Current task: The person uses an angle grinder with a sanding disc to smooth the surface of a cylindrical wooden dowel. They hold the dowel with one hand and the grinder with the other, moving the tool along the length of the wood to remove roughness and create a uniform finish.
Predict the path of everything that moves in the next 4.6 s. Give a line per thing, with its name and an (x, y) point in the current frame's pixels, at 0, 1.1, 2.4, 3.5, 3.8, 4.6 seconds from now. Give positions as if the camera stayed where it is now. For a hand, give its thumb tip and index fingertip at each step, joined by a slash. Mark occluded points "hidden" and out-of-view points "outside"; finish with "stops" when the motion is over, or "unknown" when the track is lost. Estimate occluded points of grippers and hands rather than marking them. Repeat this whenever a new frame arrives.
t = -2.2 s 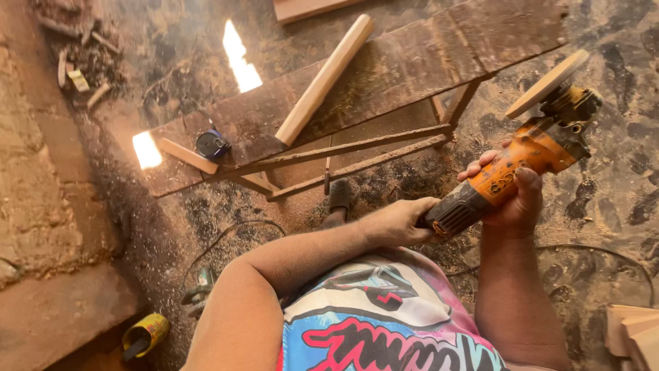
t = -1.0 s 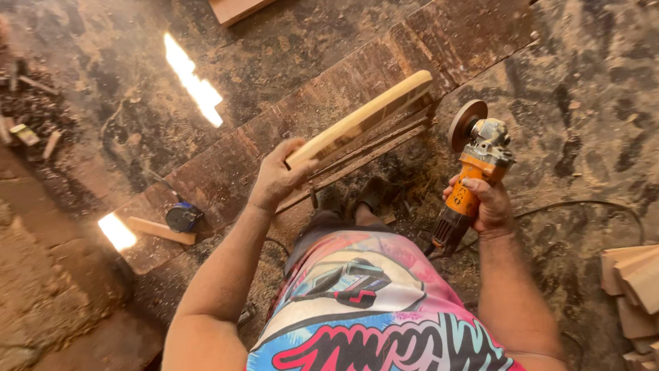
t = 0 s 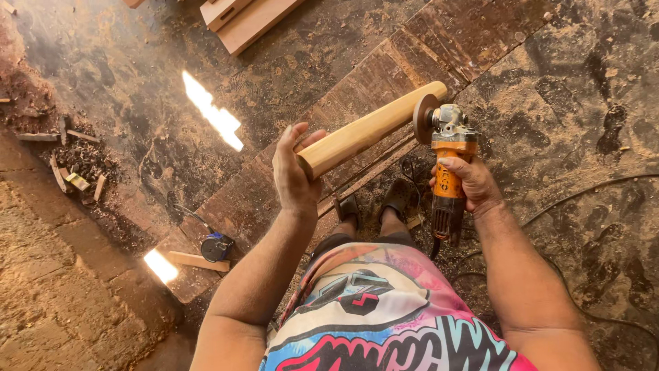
orange angle grinder: (450, 165) (462, 158) (438, 166) (466, 162) (413, 200) (428, 186)
long pale wooden dowel: (372, 128) (388, 115) (375, 132) (382, 128) (384, 136) (380, 139)
left hand: (290, 139)/(302, 127) (292, 150)/(308, 136) (299, 169)/(309, 150) (333, 193)/(327, 164) (330, 197)/(325, 165) (322, 204)/(322, 171)
right hand: (445, 161)/(440, 150) (449, 151)/(450, 139) (423, 177)/(422, 157) (452, 163)/(453, 151) (401, 223)/(400, 191) (414, 197)/(411, 174)

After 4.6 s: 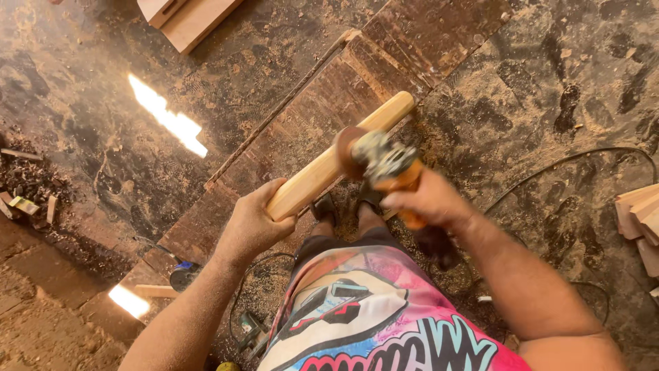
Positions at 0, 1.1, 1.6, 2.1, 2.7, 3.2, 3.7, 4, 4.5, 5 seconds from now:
orange angle grinder: (399, 188) (426, 160) (439, 154) (380, 195) (385, 198) (422, 210) (421, 142) (392, 154) (420, 154) (350, 179)
long pale wooden dowel: (340, 156) (341, 156) (338, 154) (337, 155) (313, 132) (328, 138) (307, 115) (321, 115) (322, 125) (325, 118)
left hand: (290, 219)/(287, 181) (288, 222)/(279, 175) (284, 223)/(278, 178) (282, 222)/(274, 178) (271, 214)/(257, 170) (269, 199)/(278, 159) (222, 139)/(216, 115) (237, 124)/(243, 106) (238, 131)/(247, 114) (230, 130)/(242, 113)
right hand: (386, 201)/(382, 174) (411, 163)/(412, 148) (423, 155)/(426, 143) (366, 217)/(365, 186) (377, 214)/(369, 187) (411, 215)/(406, 191) (412, 139)/(408, 133) (377, 164)/(375, 141) (408, 148)/(406, 135) (336, 200)/(330, 163)

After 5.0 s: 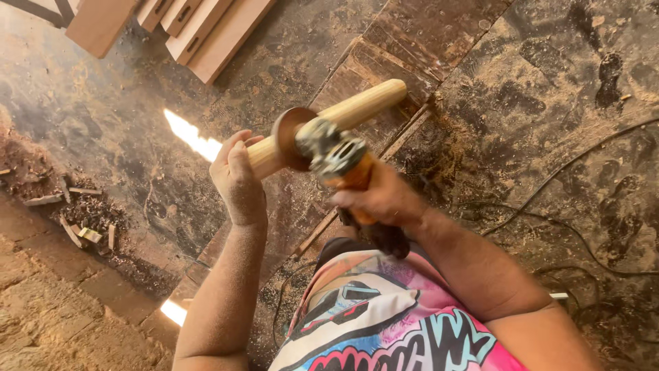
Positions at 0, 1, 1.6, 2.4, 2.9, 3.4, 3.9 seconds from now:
orange angle grinder: (352, 180) (430, 149) (391, 166) (415, 165) (382, 191) (440, 148) (416, 159)
long pale wooden dowel: (324, 126) (325, 129) (327, 130) (328, 132) (329, 133) (330, 140) (332, 141)
left hand: (239, 146)/(250, 131) (245, 150)/(246, 125) (243, 149)/(252, 132) (255, 161)/(245, 128) (258, 161)/(245, 127) (261, 172)/(251, 138) (266, 182)/(265, 152)
right hand: (338, 200)/(334, 167) (415, 146)/(415, 133) (376, 175)/(372, 152) (398, 168)/(396, 154) (367, 203)/(361, 169) (426, 135)/(424, 131) (400, 160)/(398, 148)

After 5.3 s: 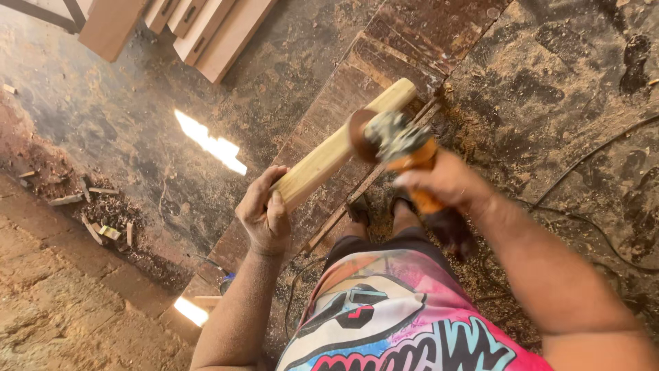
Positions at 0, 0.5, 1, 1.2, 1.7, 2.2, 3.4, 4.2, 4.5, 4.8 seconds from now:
orange angle grinder: (416, 175) (391, 183) (441, 136) (456, 143) (459, 153) (386, 198) (437, 132) (456, 146) (392, 202) (450, 167)
long pale wooden dowel: (343, 143) (342, 129) (335, 138) (331, 140) (341, 132) (347, 133) (325, 159) (349, 137) (353, 134) (354, 137)
left hand: (273, 186)/(277, 165) (263, 176)/(271, 158) (275, 185)/(259, 163) (259, 182)/(232, 155) (290, 168)/(275, 151) (269, 157)/(284, 155) (248, 177)/(270, 168) (275, 168)/(287, 147) (280, 168)/(284, 145) (279, 175)/(285, 149)
right hand: (398, 180)/(396, 153) (375, 198)/(372, 163) (426, 128)/(428, 116) (446, 135)/(442, 121) (451, 143)/(446, 135) (378, 213)/(372, 176) (429, 128)/(421, 124) (442, 136)/(442, 128) (383, 219)/(377, 183) (430, 161)/(429, 146)

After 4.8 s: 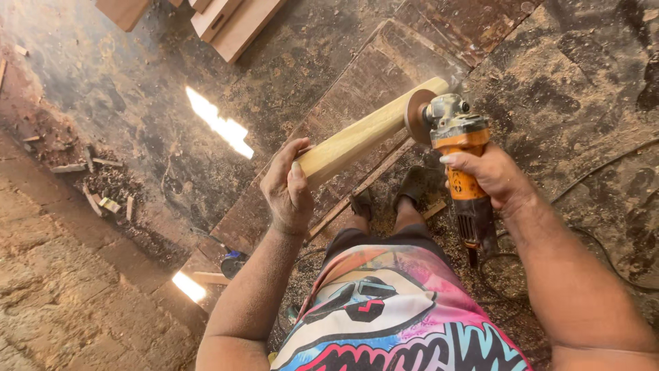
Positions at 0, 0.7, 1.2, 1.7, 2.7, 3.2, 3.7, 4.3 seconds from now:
orange angle grinder: (462, 167) (475, 143) (431, 180) (425, 187) (431, 168) (404, 188) (473, 131) (464, 150)
long pale wooden dowel: (371, 129) (369, 131) (370, 138) (370, 141) (366, 137) (360, 135) (363, 131) (358, 136)
left hand: (293, 162)/(300, 137) (290, 171)/(299, 149) (296, 184)/(303, 157) (300, 188)/(304, 160) (288, 182)/(295, 161) (278, 178)/(290, 163) (278, 177)/(293, 162) (276, 174)/(289, 158)
right hand: (443, 159)/(442, 145) (463, 132)/(461, 128) (416, 187)/(414, 163) (411, 200)/(407, 176) (417, 175)/(412, 154) (389, 207)/(388, 177) (455, 130)/(456, 119) (446, 149)/(445, 139)

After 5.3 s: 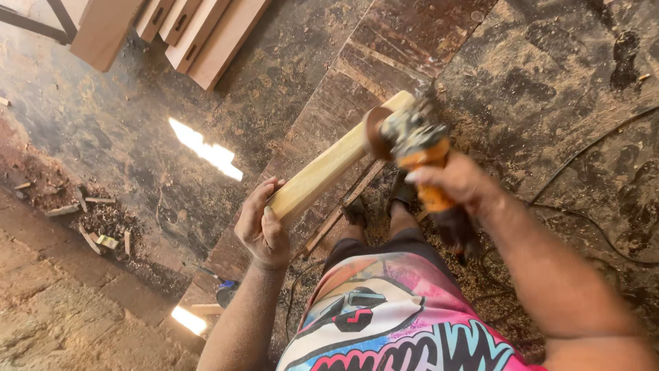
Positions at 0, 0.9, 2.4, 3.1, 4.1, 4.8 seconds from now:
orange angle grinder: (426, 170) (471, 153) (410, 167) (418, 158) (397, 194) (398, 203)
long pale wooden dowel: (339, 157) (316, 152) (335, 143) (335, 143) (334, 146) (339, 150)
left hand: (267, 206)/(272, 185) (272, 205)/(239, 168) (261, 179)/(260, 151) (268, 185)/(260, 151) (272, 192)/(254, 151) (285, 200)/(255, 166)
right hand: (414, 180)/(409, 158) (460, 145)/(455, 135) (394, 178)/(387, 154) (401, 165)/(402, 152) (382, 206)/(378, 172) (387, 217)/(381, 182)

